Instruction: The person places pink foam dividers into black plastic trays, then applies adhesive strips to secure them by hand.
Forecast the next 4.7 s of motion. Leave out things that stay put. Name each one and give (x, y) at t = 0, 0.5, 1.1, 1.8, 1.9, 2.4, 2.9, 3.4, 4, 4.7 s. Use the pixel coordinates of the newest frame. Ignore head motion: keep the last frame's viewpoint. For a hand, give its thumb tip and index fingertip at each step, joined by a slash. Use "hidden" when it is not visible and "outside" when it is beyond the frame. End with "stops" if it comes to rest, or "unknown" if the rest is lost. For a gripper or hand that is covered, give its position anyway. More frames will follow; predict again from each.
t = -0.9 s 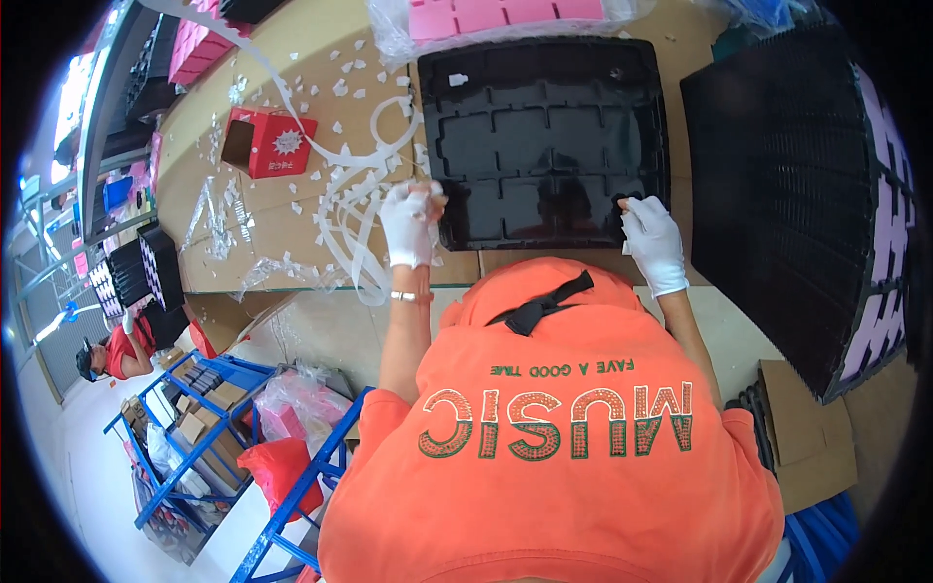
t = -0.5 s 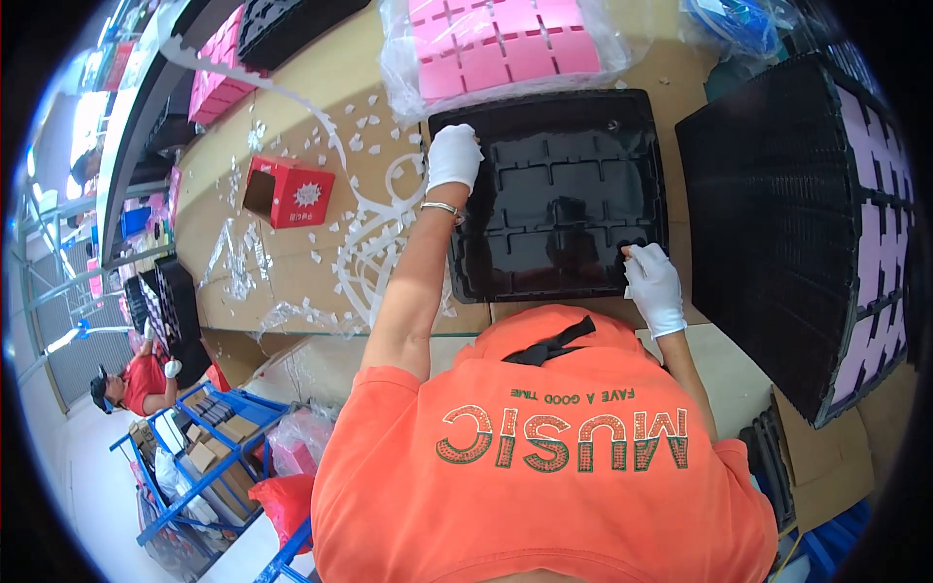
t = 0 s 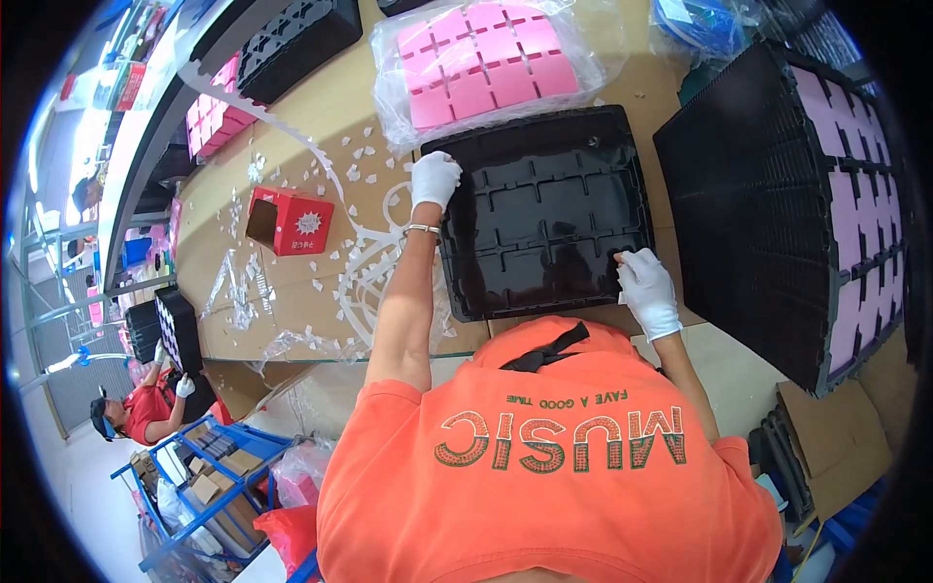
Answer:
pink foam divider sheet: (484, 61) (484, 61) (484, 61) (485, 61) (484, 61) (486, 60) (479, 60) (480, 61) (514, 155) (534, 208)
small white adhesive backing scrap: (357, 197) (299, 222) hidden hidden hidden hidden hidden hidden hidden hidden
left hand: (451, 162)/(451, 164) (305, 220)/(307, 214) (354, 186)/(347, 168) (432, 115)/(425, 115) (433, 111)/(425, 113) (430, 108)/(420, 114) (407, 77)/(405, 68) (407, 89)/(405, 73) (452, 228)/(450, 220) (477, 285)/(475, 277)
right hand: (623, 265)/(619, 257) (624, 277)/(620, 269) (590, 95)/(586, 88) (579, 79)/(586, 74) (576, 75)/(582, 71) (584, 82)/(591, 78) (529, 93)/(539, 71) (574, 78)/(574, 62) (628, 191)/(621, 182) (639, 254)/(635, 250)

